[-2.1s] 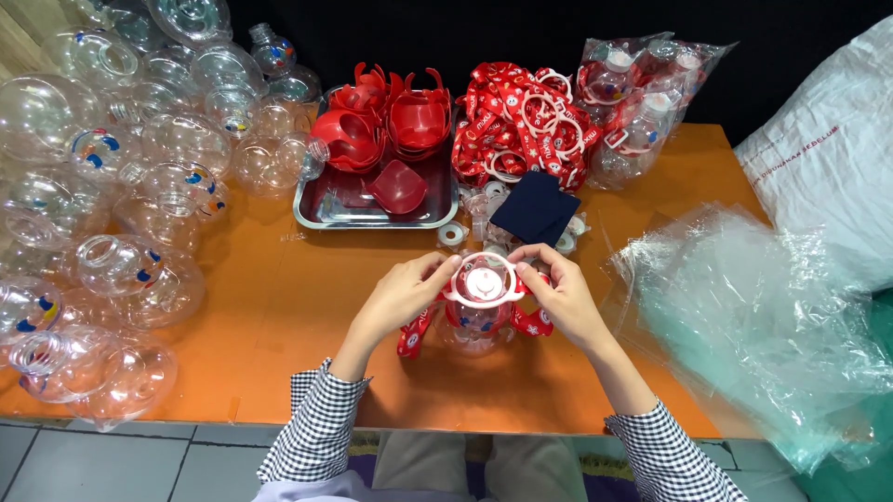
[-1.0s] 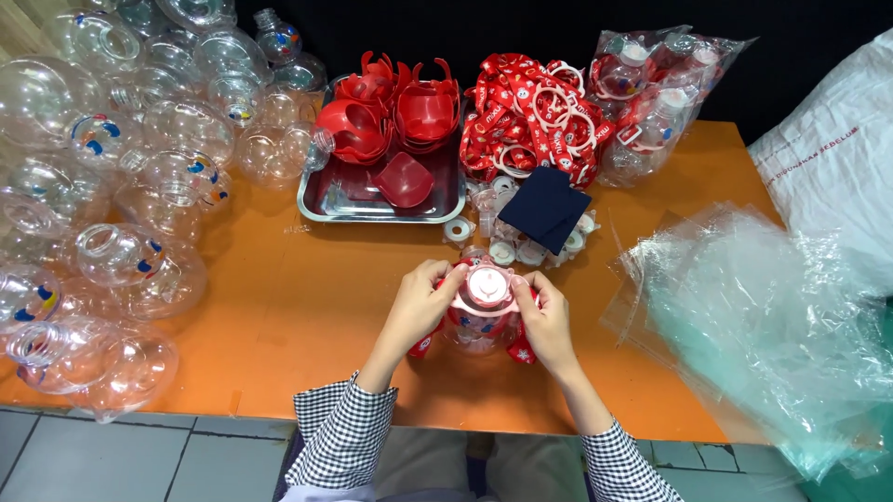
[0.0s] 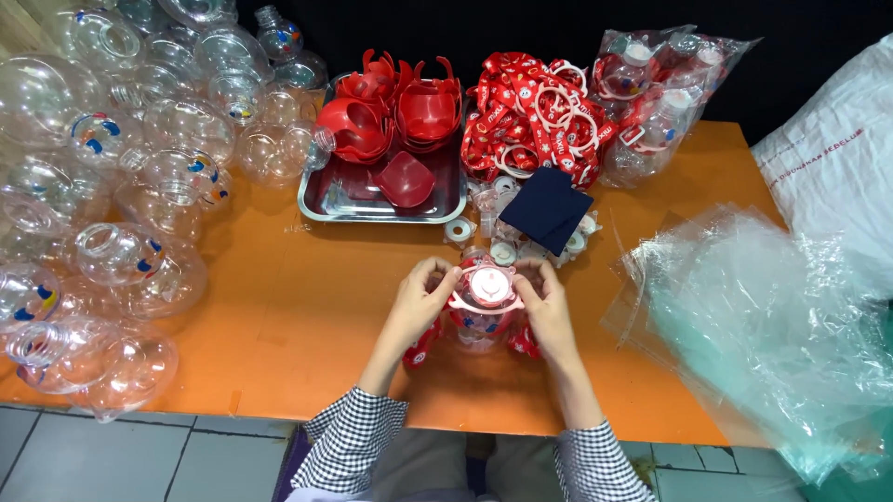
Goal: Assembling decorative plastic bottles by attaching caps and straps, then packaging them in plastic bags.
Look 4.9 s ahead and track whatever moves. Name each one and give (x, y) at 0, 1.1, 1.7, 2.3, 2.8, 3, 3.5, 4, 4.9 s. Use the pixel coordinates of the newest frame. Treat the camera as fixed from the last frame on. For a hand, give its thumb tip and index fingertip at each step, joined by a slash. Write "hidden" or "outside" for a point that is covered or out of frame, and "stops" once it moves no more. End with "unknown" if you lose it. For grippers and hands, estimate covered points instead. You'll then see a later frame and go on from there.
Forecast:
red printed strap with white ring: (518, 326) (521, 331) (520, 343) (519, 348) (516, 350) (517, 346) (519, 347) (521, 346) (529, 317)
left hand: (458, 271)/(455, 280) (461, 273)/(457, 294) (446, 293)/(445, 315) (442, 294)/(454, 273) (493, 349)/(462, 291) (495, 340)/(454, 303) (505, 338)/(461, 310) (506, 341)/(459, 314) (500, 339)/(458, 340)
right hand: (517, 276)/(513, 263) (507, 269)/(505, 289) (506, 282)/(493, 297) (503, 277)/(489, 296) (509, 283)/(500, 289) (523, 293)/(512, 288) (527, 304)/(520, 294) (529, 323)/(526, 313) (518, 343)/(514, 332)

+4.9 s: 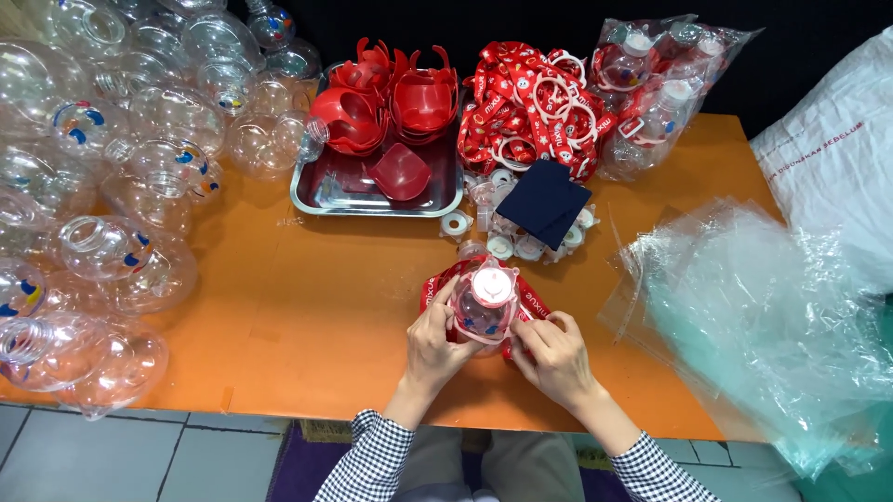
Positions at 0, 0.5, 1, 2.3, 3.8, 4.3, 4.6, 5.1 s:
red printed strap with white ring: (526, 310) (521, 325) (444, 313) (430, 294) (516, 329) (519, 329) (527, 328) (527, 331)
left hand: (496, 332)/(453, 333) (489, 348)/(457, 332) (444, 311)/(442, 293) (431, 320)/(439, 310) (513, 326)/(475, 256) (509, 331)/(463, 258) stops
right hand: (514, 336)/(511, 324) (519, 333)/(530, 294) (465, 327)/(512, 265) (460, 329)/(513, 268) (518, 292)/(511, 281) (512, 289)/(515, 299) (531, 292)/(531, 291) (533, 305)/(535, 309)

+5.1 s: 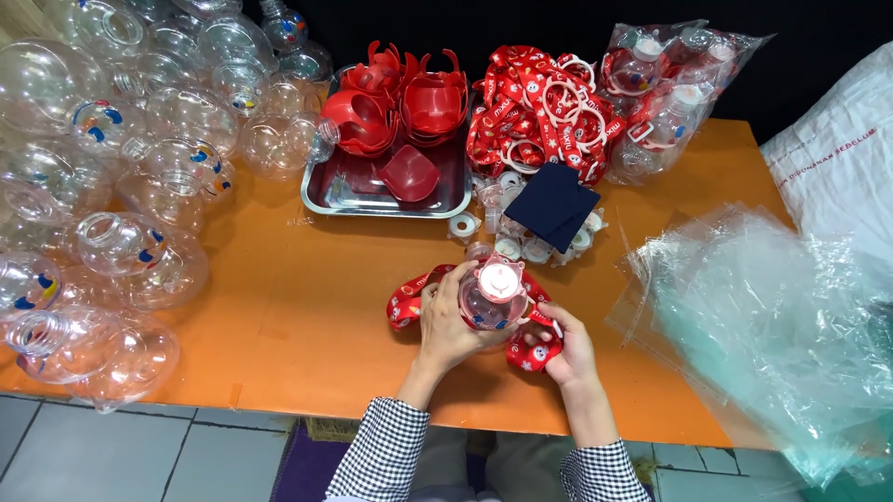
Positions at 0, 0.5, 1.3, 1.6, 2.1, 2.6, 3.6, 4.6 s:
clear snowman bottle with white cap: (491, 303) (488, 307) (486, 307) (486, 308) (488, 304) (488, 303) (487, 303) (468, 285)
red printed strap with white ring: (534, 335) (523, 338) (521, 325) (523, 327) (527, 319) (529, 317) (527, 318) (511, 303)
left hand: (514, 334)/(476, 264) (516, 336)/(467, 266) (472, 335)/(465, 283) (466, 337)/(463, 279) (498, 350)/(474, 269) (487, 346)/(469, 270) (493, 354)/(468, 274) (479, 333)/(448, 254)
right hand: (540, 309)/(543, 313) (541, 288)/(494, 272) (490, 335)/(497, 278) (508, 322)/(502, 285) (500, 335)/(502, 279) (496, 335)/(502, 279) (493, 329)/(507, 275) (524, 302)/(526, 270)

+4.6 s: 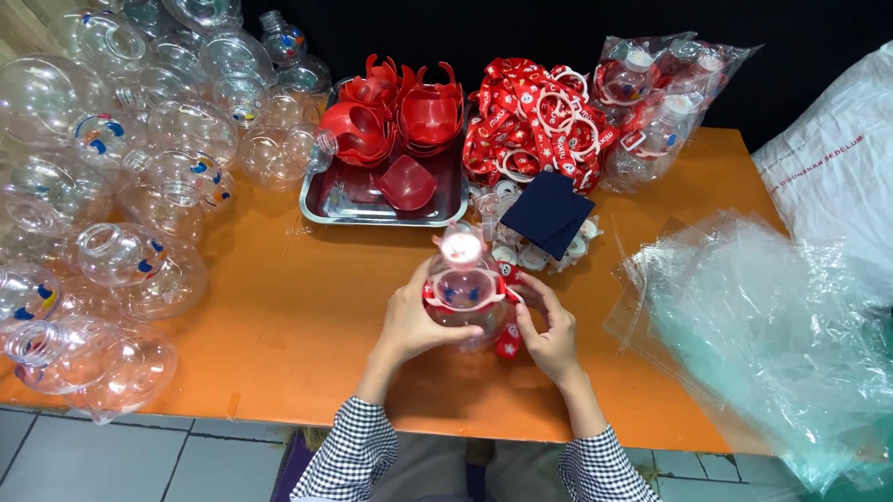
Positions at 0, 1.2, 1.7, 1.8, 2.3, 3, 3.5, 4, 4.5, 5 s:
clear snowman bottle with white cap: (465, 290) (491, 300) (440, 291) (431, 286) (408, 281) (419, 288) (385, 250) (377, 244) stops
red printed strap with white ring: (508, 307) (531, 305) (509, 300) (505, 298) (488, 293) (503, 287) (472, 270) stops
left hand: (476, 337)/(444, 259) (478, 340)/(488, 265) (438, 335)/(440, 252) (429, 332)/(432, 252) (417, 326)/(411, 260) (419, 337)/(400, 240) (405, 293)/(360, 223) (405, 292)/(335, 220) (407, 294)/(344, 229) (429, 322)/(418, 295)
right hand: (520, 306)/(522, 273) (488, 293)/(492, 280) (514, 287)/(520, 274) (529, 285)/(531, 279) (540, 299)/(522, 279) (557, 287)/(544, 261) (539, 299)/(525, 274) (519, 308)/(528, 268) (532, 302)/(528, 280) (598, 300)/(616, 284)

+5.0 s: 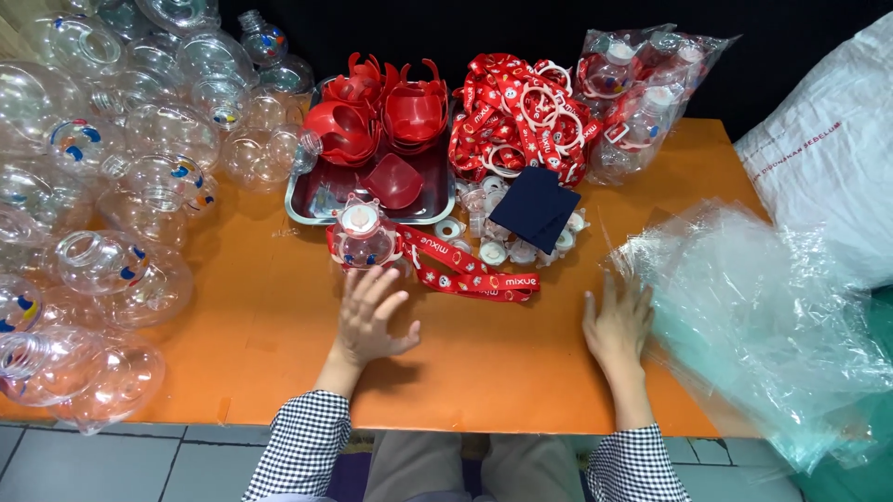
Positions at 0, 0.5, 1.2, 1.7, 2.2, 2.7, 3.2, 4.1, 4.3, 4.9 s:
clear plastic bag: hidden hidden hidden (677, 281) (539, 310) (517, 314) (510, 316) (509, 321) (507, 321) (505, 336)
left hand: (420, 321)/(407, 294) (426, 318)/(423, 288) (417, 313)/(409, 286) (417, 311)/(406, 285) (446, 337)/(438, 318) (429, 318)/(430, 315) (427, 321)/(419, 327) (433, 325)/(430, 325) (430, 325)/(430, 322) (427, 317)/(428, 313)
right hand: (587, 294)/(605, 278) (638, 275)/(675, 260) (663, 269)/(678, 269) (655, 275)/(679, 260) (524, 362)/(520, 362) (518, 369)/(516, 355) (538, 340)/(537, 327) (495, 295)/(497, 248) (496, 286)/(487, 257) (514, 276)/(509, 270)

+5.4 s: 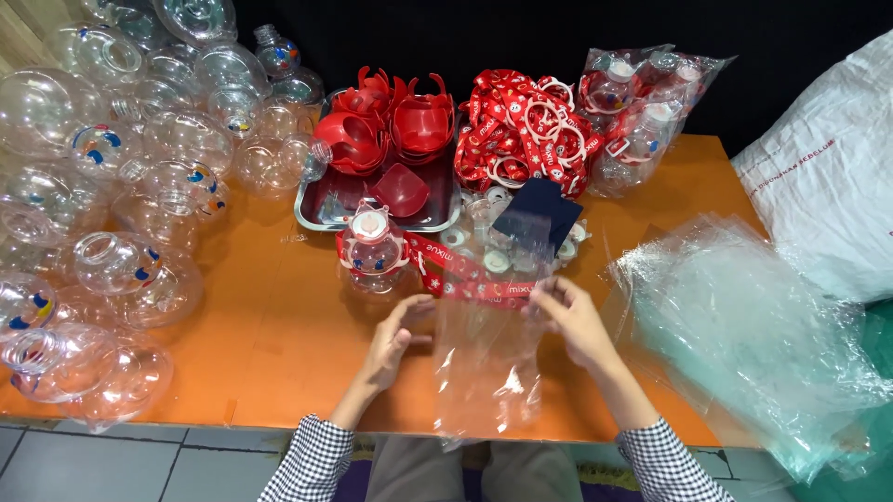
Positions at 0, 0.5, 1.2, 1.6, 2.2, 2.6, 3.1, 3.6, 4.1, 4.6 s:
clear snowman bottle with white cap: (374, 252) (374, 252) (374, 252) (374, 252) (374, 252) (382, 247) (411, 261) (431, 276) (460, 310) (455, 311)
red printed strap with white ring: (463, 279) (463, 279) (463, 279) (460, 276) (462, 260) (475, 247) (476, 264) (494, 284) (477, 274) (481, 276)
clear plastic bag: (491, 335) (456, 384) (438, 365) (428, 380) stops
left hand: (405, 331)/(430, 294) (420, 342)/(440, 313) (405, 346)/(402, 330) (394, 333)/(390, 321) (402, 294)/(316, 234) (415, 280)/(361, 220) (423, 307)/(386, 229) (425, 324)/(406, 240) (439, 347)/(453, 274) (432, 347)/(443, 274)
right hand: (530, 291)/(531, 287) (523, 307)/(529, 288) (508, 277)/(519, 252) (510, 307)/(516, 277) (526, 278)/(522, 271) (540, 231)/(524, 238) (480, 301)/(500, 231) (498, 300)/(497, 293) (473, 263)/(468, 279) (480, 278)/(477, 264)

